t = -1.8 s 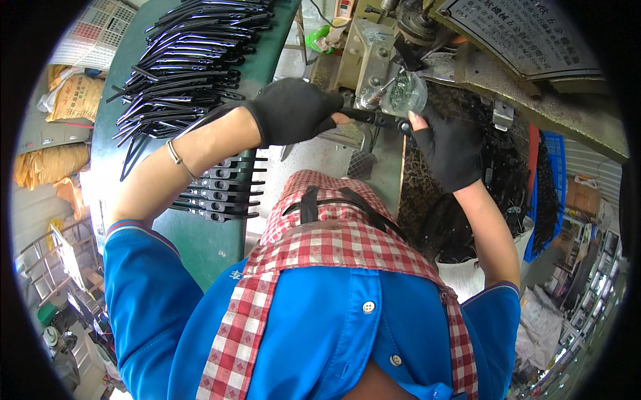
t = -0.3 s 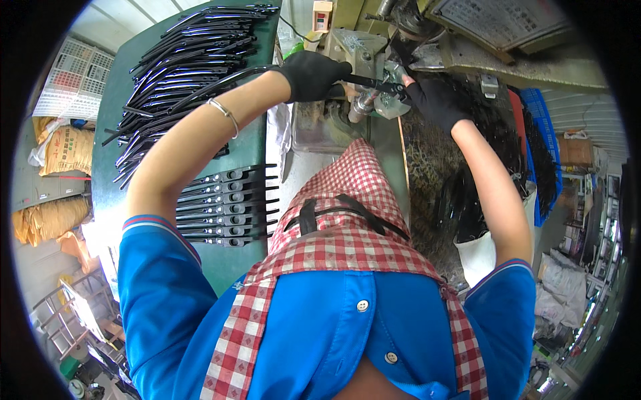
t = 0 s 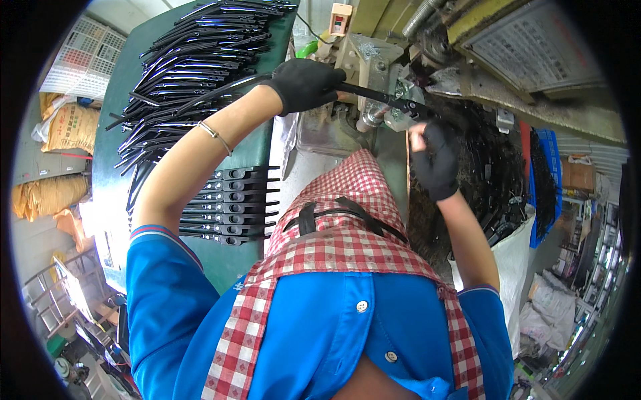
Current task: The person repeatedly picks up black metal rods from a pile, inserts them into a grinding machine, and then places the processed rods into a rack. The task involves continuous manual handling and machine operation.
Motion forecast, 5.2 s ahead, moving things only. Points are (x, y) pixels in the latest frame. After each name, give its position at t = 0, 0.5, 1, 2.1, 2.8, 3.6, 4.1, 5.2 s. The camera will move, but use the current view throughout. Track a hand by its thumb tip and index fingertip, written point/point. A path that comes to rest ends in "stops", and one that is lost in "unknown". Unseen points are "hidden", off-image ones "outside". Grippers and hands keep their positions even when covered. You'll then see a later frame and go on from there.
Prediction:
bent black metal rod: (275, 78) (286, 83) (180, 227) (190, 230) (190, 230) hidden hidden hidden
bent black metal rod: hidden hidden hidden hidden (226, 91) (289, 126) (295, 114) (301, 83)
black plastic end bracket: (419, 110) (417, 89) (235, 241) (239, 236) (239, 236) hidden hidden hidden
black plastic end bracket: hidden hidden hidden hidden (503, 172) (434, 134) (427, 117) (425, 102)
left hand: (340, 98)/(335, 84) (358, 100)/(363, 85) (194, 215)/(196, 212) (177, 107)/(172, 106) (246, 97)/(251, 81) (348, 136)/(325, 128) (353, 121)/(332, 112) (364, 94)/(347, 85)
right hand: (413, 135)/(412, 132) (398, 117)/(399, 116) (398, 109)/(402, 108) (399, 147)/(401, 145) (485, 176)/(492, 174) (454, 119)/(442, 122) (439, 105)/(430, 115) (434, 91)/(427, 89)

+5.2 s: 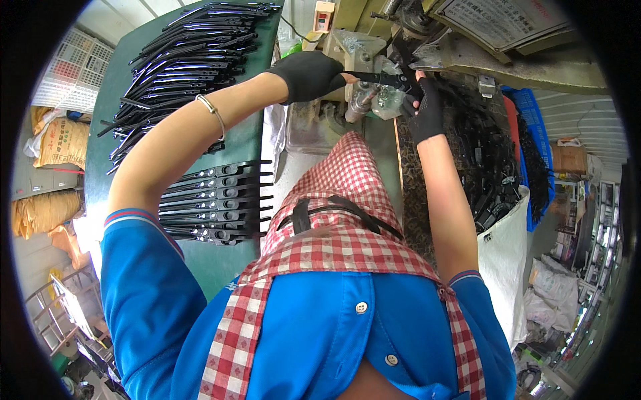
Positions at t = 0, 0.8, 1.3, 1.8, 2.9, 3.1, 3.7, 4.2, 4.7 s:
bent black metal rod: (290, 75) (286, 81) (283, 66) (286, 71) (179, 176) (171, 225) (177, 222) hidden hidden
black plastic end bracket: (411, 85) (407, 85) (412, 87) (407, 97) (284, 153) (239, 232) (241, 238) hidden hidden
left hand: (352, 80)/(335, 74) (352, 86)/(333, 84) (349, 79)/(333, 70) (347, 80)/(328, 77) (217, 172)/(217, 166) (187, 214)/(191, 207) (198, 185)/(192, 178) (171, 137)/(169, 125) (157, 130)/(163, 117)
right hand: (419, 75)/(412, 74) (419, 74)/(412, 82) (415, 113)/(428, 108) (397, 105)/(410, 91) (386, 101)/(387, 99) (383, 101)/(387, 97) (406, 69)/(404, 69) (399, 101)/(397, 97) (433, 193)/(439, 187)

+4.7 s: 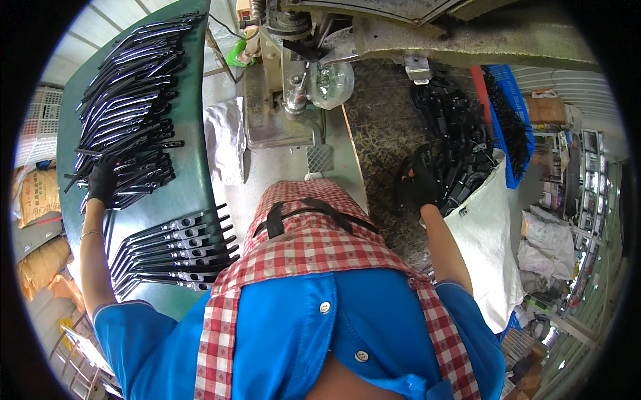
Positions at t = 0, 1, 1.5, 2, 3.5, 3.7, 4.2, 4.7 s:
bent black metal rod: (112, 165) (209, 132) (209, 134) (215, 109) (214, 79) (215, 83) (205, 92) (201, 95)
black plastic end bracket: (413, 172) (383, 102) (355, 110) (347, 76) (346, 73) (354, 75) (343, 81) (342, 84)
left hand: (114, 169)/(118, 155) (263, 128)/(269, 101) (272, 131)/(269, 117) (273, 101)/(271, 85) (276, 88)/(276, 77) (278, 86)/(277, 76) (267, 89)/(266, 76) (262, 96)/(254, 84)
right hand: (399, 174)/(406, 166) (411, 97)/(406, 87) (368, 98)/(356, 110) (362, 70)/(353, 76) (359, 74)/(345, 85) (367, 69)/(353, 81) (347, 92)/(340, 97) (330, 91)/(334, 87)

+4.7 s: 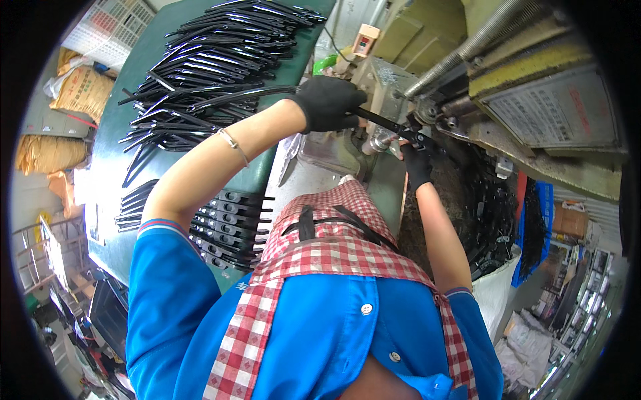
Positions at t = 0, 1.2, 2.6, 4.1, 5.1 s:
bent black metal rod: hidden hidden (187, 69) (298, 151) (310, 97)
black plastic end bracket: hidden hidden hidden (439, 173) (434, 140)
left hand: (358, 122)/(354, 108) (191, 141)/(192, 128) (195, 75)/(206, 57) (351, 164)/(338, 153) (377, 127)/(363, 110)
right hand: (401, 141)/(404, 138) (414, 128)/(415, 130) (473, 179)/(483, 170) (469, 167)/(460, 162) (426, 155)/(435, 139)

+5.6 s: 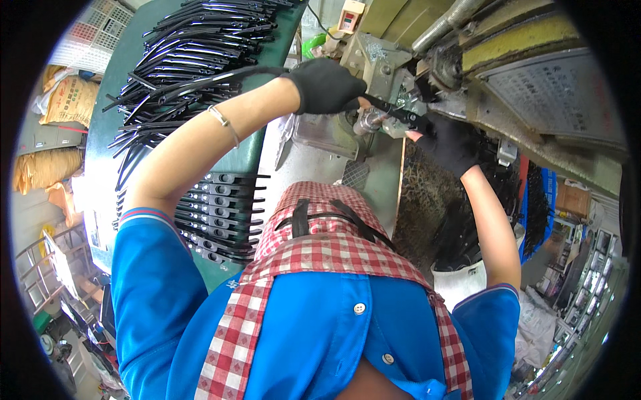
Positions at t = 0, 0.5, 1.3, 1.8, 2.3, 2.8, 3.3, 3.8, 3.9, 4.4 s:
bent black metal rod: (290, 74) (279, 76) (242, 140) (170, 192) hidden hidden hidden hidden hidden hidden
bent black metal rod: hidden hidden hidden hidden hidden (156, 90) (155, 121) (300, 128) (313, 132) (298, 141)
black plastic end bracket: (421, 123) (421, 121) (372, 148) (224, 219) hidden hidden hidden hidden hidden hidden
black plastic end bracket: hidden hidden hidden hidden hidden hidden hidden (470, 161) (467, 164) (442, 167)
left hand: (363, 107)/(350, 93) (341, 101)/(339, 86) (294, 147)/(309, 136) (181, 166)/(180, 156) (187, 92)/(187, 80) (164, 92)/(175, 73) (183, 116)/(195, 94) (335, 139)/(326, 129) (353, 144)/(339, 133) (345, 160)/(335, 147)
right hand: (410, 137)/(420, 121) (380, 166)/(382, 163) (397, 112)/(400, 111) (417, 107)/(417, 107) (398, 104)/(393, 107) (470, 104)/(475, 104) (439, 126)/(447, 119) (507, 168)/(503, 170) (510, 174)/(504, 179) (484, 160)/(479, 170)

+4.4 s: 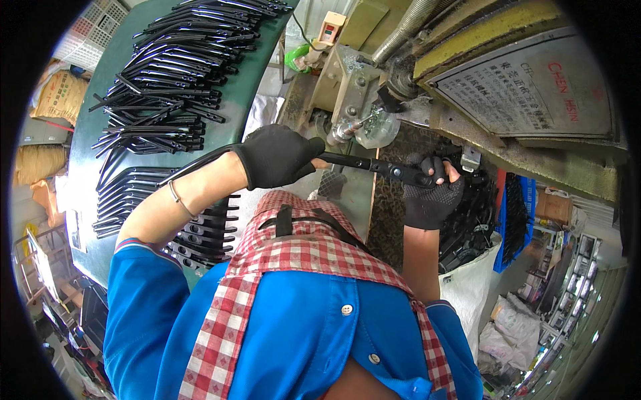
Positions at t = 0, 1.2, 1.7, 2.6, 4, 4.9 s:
bent black metal rod: (270, 150) (271, 84) (274, 72) (281, 67) (154, 196) hidden
black plastic end bracket: (413, 177) (396, 127) (394, 130) (387, 126) (231, 200) hidden
left hand: (315, 170)/(306, 157) (324, 109)/(309, 93) (330, 106)/(321, 88) (330, 95)/(329, 90) (174, 195)/(179, 191) (154, 130)/(152, 119)
right hand: (455, 170)/(450, 179) (386, 139)/(392, 122) (384, 140)/(397, 127) (379, 134)/(399, 121) (372, 122)/(379, 122) (390, 117)/(387, 111)

